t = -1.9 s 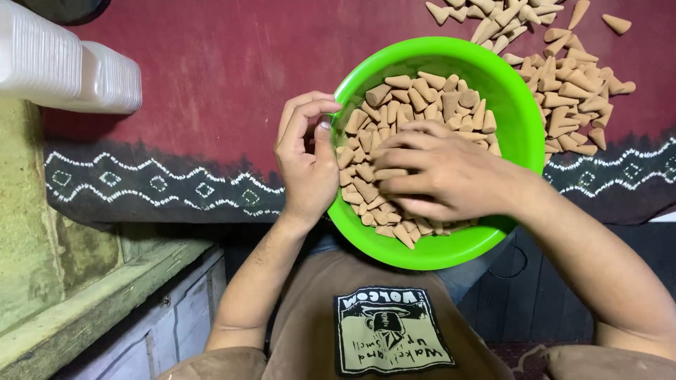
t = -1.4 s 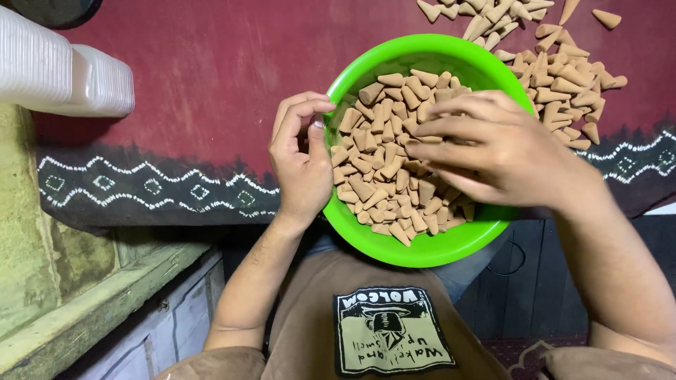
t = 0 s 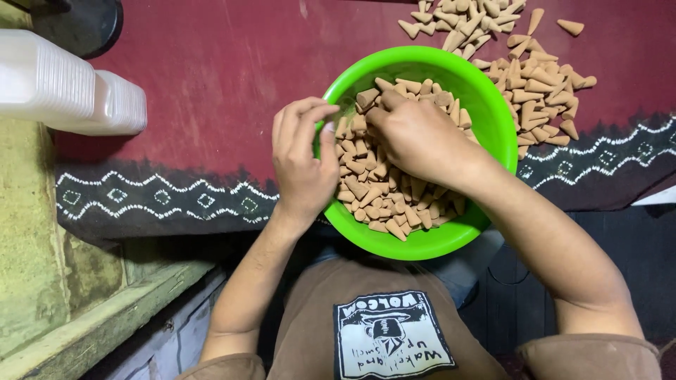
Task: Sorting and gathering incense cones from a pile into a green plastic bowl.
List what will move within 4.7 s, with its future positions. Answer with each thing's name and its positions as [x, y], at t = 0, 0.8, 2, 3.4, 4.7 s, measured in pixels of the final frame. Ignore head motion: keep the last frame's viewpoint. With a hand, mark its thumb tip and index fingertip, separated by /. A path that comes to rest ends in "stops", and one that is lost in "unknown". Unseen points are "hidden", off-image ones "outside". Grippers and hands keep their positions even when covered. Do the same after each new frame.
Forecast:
tan incense cone: hidden [458, 136] [487, 126] [586, 87] hidden
left hand: [323, 122]/[336, 110] [456, 154]/[449, 131] [415, 113]/[413, 105] [388, 110]/[381, 98] [375, 102]/[379, 100]
right hand: [377, 131]/[378, 124] [479, 130]/[470, 122] [488, 136]/[485, 124] [587, 84]/[583, 76] [480, 112]/[492, 101]

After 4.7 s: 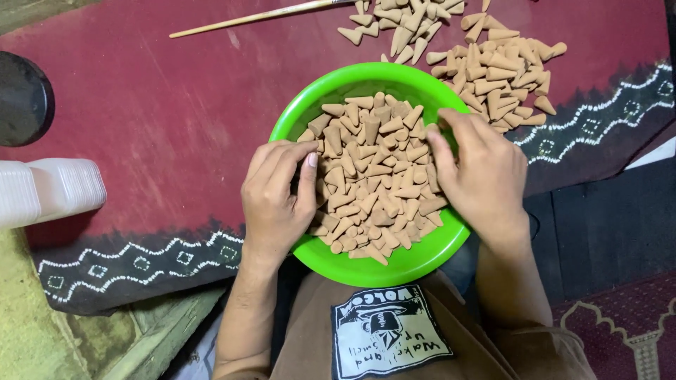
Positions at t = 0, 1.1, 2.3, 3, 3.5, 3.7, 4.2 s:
left hand: [310, 155]/[316, 149] [320, 156]/[318, 150] [363, 193]/[354, 164] [392, 237]/[404, 215] [336, 150]/[347, 123] [346, 174]/[351, 132] [344, 172]/[346, 137]
right hand: [430, 132]/[442, 114] [417, 134]/[411, 128] [449, 166]/[447, 156] [461, 148]/[450, 145] [430, 189]/[433, 157] [401, 225]/[406, 172] [393, 208]/[393, 189]

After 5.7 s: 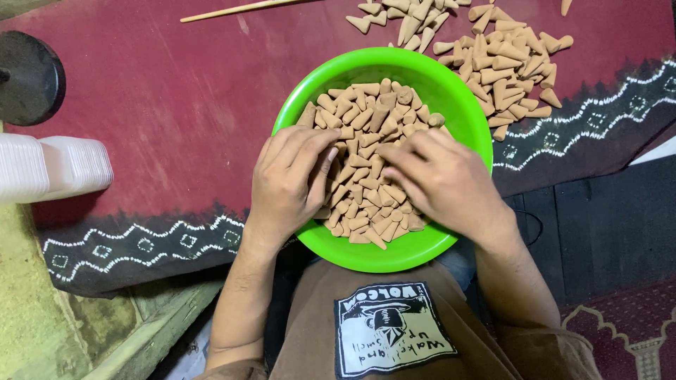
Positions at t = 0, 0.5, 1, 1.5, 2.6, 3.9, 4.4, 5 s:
tan incense cone: hidden hidden hidden [383, 157] [514, 83] hidden hidden hidden
left hand: [334, 150]/[341, 134] [329, 149]/[334, 143] [305, 135]/[313, 126] [307, 136]/[310, 127] [380, 183]/[370, 166] [392, 183]/[394, 176] [363, 179]/[368, 171] [418, 183]/[426, 157]
right hand: [385, 168]/[383, 154] [382, 174]/[382, 164] [347, 184]/[342, 179] [395, 157]/[389, 154] [515, 76]/[514, 74] [394, 244]/[399, 235] [385, 236]/[394, 230] [424, 172]/[427, 160]

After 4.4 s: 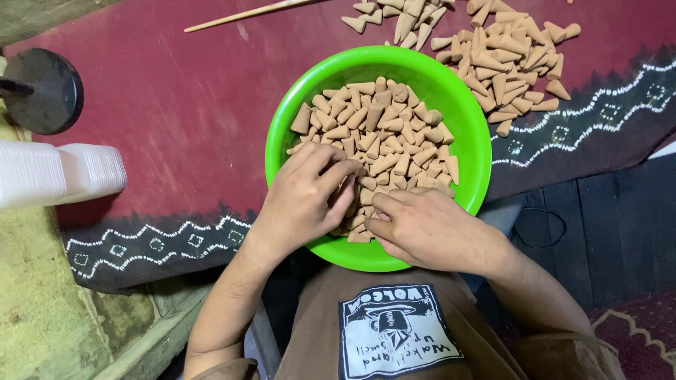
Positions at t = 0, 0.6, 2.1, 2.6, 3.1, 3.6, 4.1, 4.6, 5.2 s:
tan incense cone: hidden [401, 162] [506, 78] [459, 9] stops
tan incense cone: hidden hidden hidden hidden hidden hidden hidden [475, 49] [509, 46]
left hand: [351, 178]/[356, 170] [400, 181]/[407, 155] [382, 156]/[379, 118] [373, 154]/[373, 145] [330, 123]/[324, 118] [328, 126]/[316, 109] [332, 128]/[315, 110] [335, 126]/[321, 112] [342, 129]/[331, 121]
right hand: [376, 235]/[386, 229] [410, 170]/[412, 158] [513, 68]/[514, 61] [392, 162]/[385, 127] [373, 108]/[372, 98] [358, 103]/[354, 99] [373, 104]/[365, 99] [481, 45]/[496, 30] [528, 43]/[524, 39]

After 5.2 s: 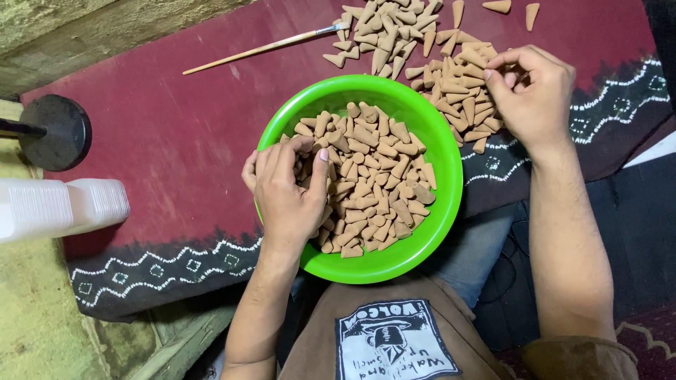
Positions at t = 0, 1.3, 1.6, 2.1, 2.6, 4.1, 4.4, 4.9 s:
green plastic bowl: [359, 179] [355, 184] [358, 185] [357, 182] [360, 183] [350, 177] [349, 176] [343, 174]
tan incense cone: hidden hidden hidden [447, 85] [517, 51] [502, 24] stops
right hand: [492, 69]/[487, 65] [361, 130]/[368, 129] [359, 147]/[367, 127] [455, 78]/[457, 86] [522, 57]/[525, 58] [369, 213]/[335, 197] [403, 197]/[360, 184] [407, 161]/[394, 146]

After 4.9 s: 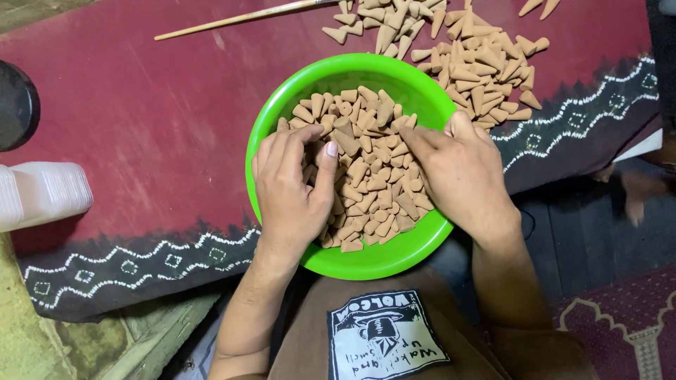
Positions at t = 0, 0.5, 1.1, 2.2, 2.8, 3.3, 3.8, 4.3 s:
left hand: [332, 145]/[323, 135] [331, 147]/[324, 136] [327, 145]/[320, 131] [402, 232]/[411, 221] [343, 147]/[359, 132] [315, 163]/[322, 123] [305, 159]/[313, 139] [306, 159]/[313, 138]
right hand: [418, 153]/[404, 135] [399, 173]/[401, 163] [366, 180]/[356, 179] [434, 137]/[440, 140] [429, 146]/[423, 148] [377, 196]/[376, 179] [343, 213]/[351, 205] [377, 191]/[379, 185]

